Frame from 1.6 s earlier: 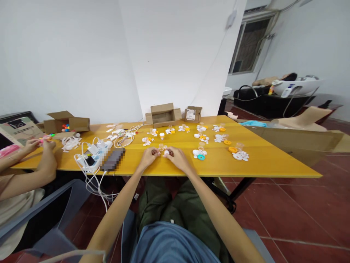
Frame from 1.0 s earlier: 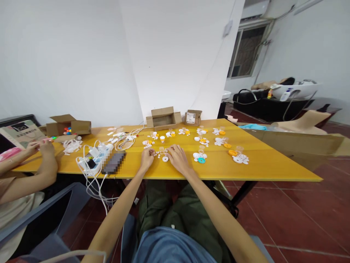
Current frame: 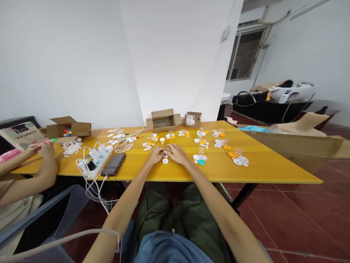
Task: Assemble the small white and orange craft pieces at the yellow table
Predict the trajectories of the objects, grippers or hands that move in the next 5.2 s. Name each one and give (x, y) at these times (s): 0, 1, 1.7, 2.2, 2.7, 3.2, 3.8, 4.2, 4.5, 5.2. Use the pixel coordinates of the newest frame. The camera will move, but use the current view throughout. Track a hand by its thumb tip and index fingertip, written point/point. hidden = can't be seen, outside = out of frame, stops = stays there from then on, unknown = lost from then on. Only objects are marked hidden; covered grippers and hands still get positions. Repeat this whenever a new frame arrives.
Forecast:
white round plastic craft piece: (165, 161) (165, 161) (165, 160) (164, 159) (161, 154) (164, 158) stops
left hand: (164, 153)/(166, 153) (160, 153)/(162, 154) (167, 162)/(166, 159) (165, 160)/(165, 159) (161, 153)/(161, 154) (165, 159)/(165, 159) (168, 162)/(167, 161) (168, 160)/(166, 159) (167, 160)/(167, 158) (161, 155)/(164, 155)
right hand: (164, 152)/(164, 149) (166, 154)/(165, 154) (169, 152)/(168, 153) (169, 149)/(168, 152) (163, 160)/(164, 162) (170, 154)/(166, 155) (173, 151)/(168, 151) (172, 153)/(167, 150) (174, 152)/(170, 150) (173, 154)/(168, 155)

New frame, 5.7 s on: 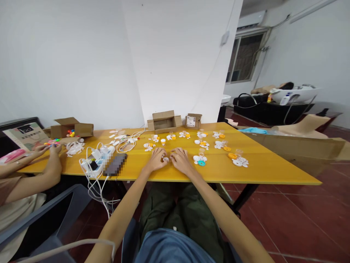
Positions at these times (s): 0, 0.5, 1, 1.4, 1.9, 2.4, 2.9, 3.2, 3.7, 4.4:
left hand: (166, 161)/(166, 158) (166, 162)/(167, 160) (160, 156)/(163, 156) (162, 156)/(163, 158) (163, 156)/(164, 158) (162, 156)/(165, 158) (162, 153)/(162, 155) (164, 153)/(163, 155) (167, 158)/(167, 160) (167, 158)/(167, 160)
right hand: (170, 157)/(168, 160) (171, 156)/(168, 159) (174, 153)/(171, 155) (172, 152)/(167, 153) (166, 154)/(164, 157) (165, 155)/(162, 158) (165, 154)/(162, 157) (166, 153)/(163, 155) (173, 156)/(171, 159) (172, 156)/(171, 158)

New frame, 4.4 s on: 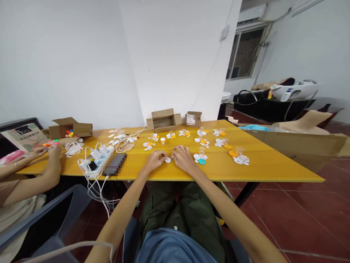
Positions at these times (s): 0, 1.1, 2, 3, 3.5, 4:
right hand: (172, 155)/(171, 157) (163, 161)/(163, 158) (164, 160)/(163, 159) (164, 160)/(164, 159) (164, 160)/(164, 158) (170, 156)/(169, 159)

